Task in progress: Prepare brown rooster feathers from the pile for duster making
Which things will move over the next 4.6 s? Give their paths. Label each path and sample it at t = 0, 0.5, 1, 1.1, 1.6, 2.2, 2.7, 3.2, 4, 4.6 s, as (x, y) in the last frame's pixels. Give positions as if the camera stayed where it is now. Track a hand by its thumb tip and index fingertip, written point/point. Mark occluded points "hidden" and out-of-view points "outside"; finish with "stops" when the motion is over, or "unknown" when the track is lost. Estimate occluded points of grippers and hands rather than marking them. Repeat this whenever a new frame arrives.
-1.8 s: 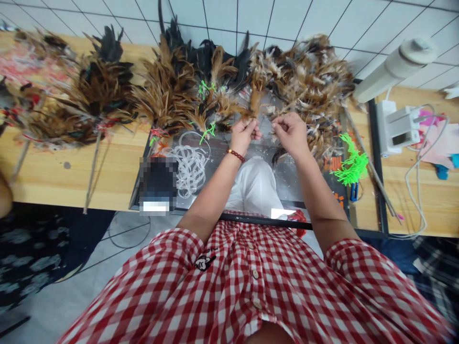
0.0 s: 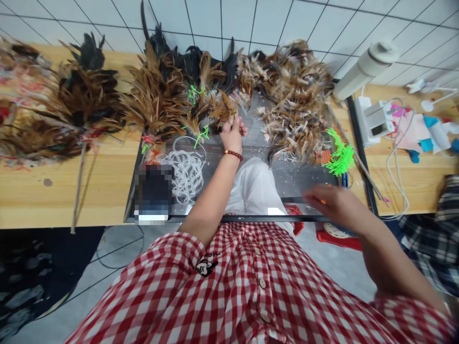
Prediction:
small bunch of brown feathers: (226, 108) (224, 108) (244, 107) (245, 107) (246, 107) (249, 109) (245, 106) (280, 125) (199, 95) (157, 87)
left hand: (238, 117)/(241, 120) (238, 113)/(240, 120) (251, 120)/(250, 125) (250, 120)/(250, 125) (253, 120)/(250, 127) (253, 127)/(252, 129) (250, 118)/(250, 125) (267, 126)/(270, 128) (202, 102)/(207, 112) (171, 99)/(182, 107)
right hand: (304, 197)/(300, 199) (274, 134)/(275, 136) (257, 119)/(261, 121) (256, 116)/(258, 121) (268, 141)/(262, 141) (264, 131)/(260, 133) (288, 98)/(266, 100) (316, 74)/(289, 78) (240, 168)/(239, 141) (220, 168)/(218, 140)

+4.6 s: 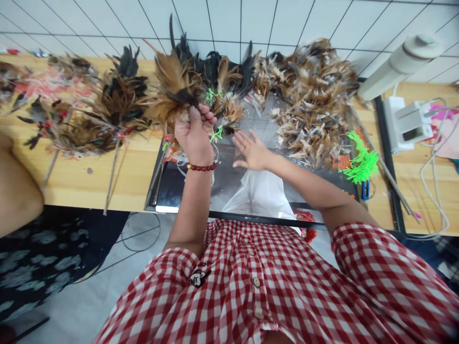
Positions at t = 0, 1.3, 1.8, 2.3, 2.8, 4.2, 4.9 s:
small bunch of brown feathers: (177, 91) (179, 97) (233, 99) (257, 111) (261, 115) stops
left hand: (189, 101)/(198, 109) (190, 103)/(202, 114) (239, 112)/(246, 115) (263, 118)/(262, 124) (264, 126)/(265, 130) (267, 126)/(268, 131) (269, 126)/(269, 129)
right hand: (231, 167)/(231, 140) (276, 173)/(273, 149) (290, 186)/(277, 164) (326, 119)/(324, 123) (298, 137)/(293, 140) (348, 105)/(337, 95) (285, 127)/(281, 129)

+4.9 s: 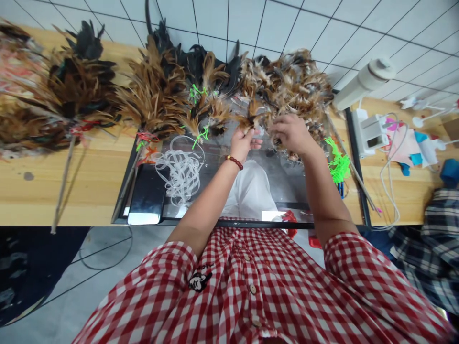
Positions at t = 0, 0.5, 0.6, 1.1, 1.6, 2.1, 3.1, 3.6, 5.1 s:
small bunch of brown feathers: (250, 117) (253, 121) (255, 122) (264, 126) (247, 118) (260, 123) (247, 121) (255, 123) (253, 122)
left hand: (257, 129)/(257, 132) (257, 132)/(258, 136) (258, 133)/(258, 137) (260, 138)/(260, 143) (253, 128)/(253, 134) (263, 131)/(261, 138) (256, 126)/(255, 135) (264, 131)/(261, 139) (261, 129)/(261, 136)
right hand: (272, 131)/(268, 133) (271, 136)/(269, 139) (270, 136)/(268, 139) (271, 133)/(271, 135) (276, 136)/(277, 136) (270, 139)/(267, 141) (266, 126)/(266, 131) (259, 130)/(262, 135) (263, 133)/(259, 135)

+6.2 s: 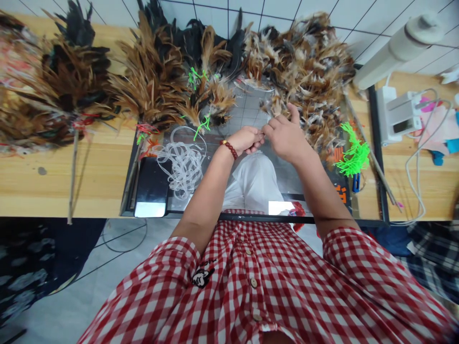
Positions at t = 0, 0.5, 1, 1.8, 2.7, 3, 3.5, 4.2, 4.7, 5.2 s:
small bunch of brown feathers: (263, 137) (272, 122) (272, 123) (268, 132) (265, 129) (258, 126) (255, 125) (252, 122) stops
short green string: hidden hidden hidden hidden hidden hidden hidden (383, 127) (400, 130) (397, 138)
left hand: (270, 135)/(262, 141) (270, 113)/(268, 115) (273, 114)/(273, 119) (280, 118)/(275, 130) (273, 110)/(269, 127) (266, 109)/(262, 124) (263, 107)/(259, 122) (260, 106)/(256, 123) stops
right hand: (260, 134)/(259, 136) (260, 116)/(265, 128) (261, 121)/(268, 133) (271, 114)/(276, 115) (274, 123)/(258, 111) (327, 114)/(326, 101) (361, 139)/(362, 136) (392, 126)/(400, 122) (413, 117)/(418, 109) (442, 108)/(437, 117)

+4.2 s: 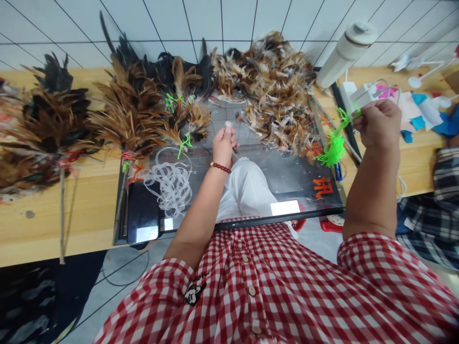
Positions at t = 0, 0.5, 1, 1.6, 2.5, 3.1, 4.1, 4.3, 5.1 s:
small bunch of brown feathers: (229, 134) (227, 134) (228, 133) (248, 136) (240, 134) (256, 140) (238, 131) (238, 131) (254, 143)
short green string: (349, 118) (362, 119) (362, 126) (252, 130) (248, 136) (258, 139) (239, 130) (239, 129) (255, 140)
left hand: (234, 119)/(233, 134) (232, 118)/(231, 133) (231, 118)/(231, 133) (253, 129)/(250, 140) (240, 130)/(243, 142) (258, 139)/(254, 152) (232, 119)/(240, 130) (233, 119)/(243, 131) (257, 143)/(253, 152)
right hand: (356, 116)/(361, 111) (370, 106)/(371, 99) (388, 95)/(387, 103) (248, 127)/(251, 128) (254, 137)/(257, 142) (248, 134)/(254, 141) (238, 136)/(241, 137) (243, 134)/(250, 138) (245, 135)/(252, 136)

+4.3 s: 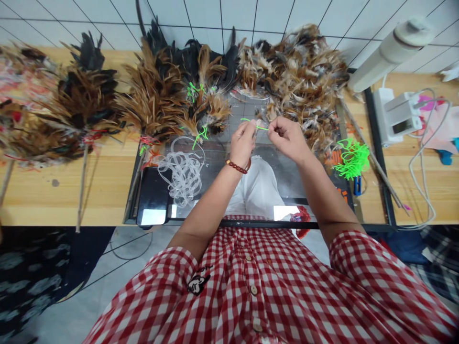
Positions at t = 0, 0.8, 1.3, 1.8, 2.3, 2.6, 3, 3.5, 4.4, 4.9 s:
small bunch of brown feathers: (257, 128) (272, 143) (264, 139) (261, 144) (261, 142) (262, 135) (263, 135) (262, 132) (263, 129) (266, 133)
short green string: (258, 126) (273, 140) (263, 127) (260, 127) (264, 129) (259, 130) (260, 129) (257, 127) (254, 122) (258, 140)
left hand: (254, 116)/(262, 129) (275, 143)/(269, 153) (267, 132)/(265, 145) (271, 127)/(267, 138) (270, 131)/(266, 134) (262, 128)/(261, 129) (262, 129)/(265, 126) (261, 123)/(263, 125) (250, 115)/(251, 121) (274, 134)/(272, 126)
right hand: (262, 133)/(268, 137) (266, 133)/(271, 136) (269, 128)/(272, 134) (266, 135)/(271, 135) (268, 135)/(271, 133) (260, 135)/(265, 134) (265, 127)/(263, 125) (265, 119)/(268, 128) (276, 113)/(281, 126) (268, 121)/(272, 133)

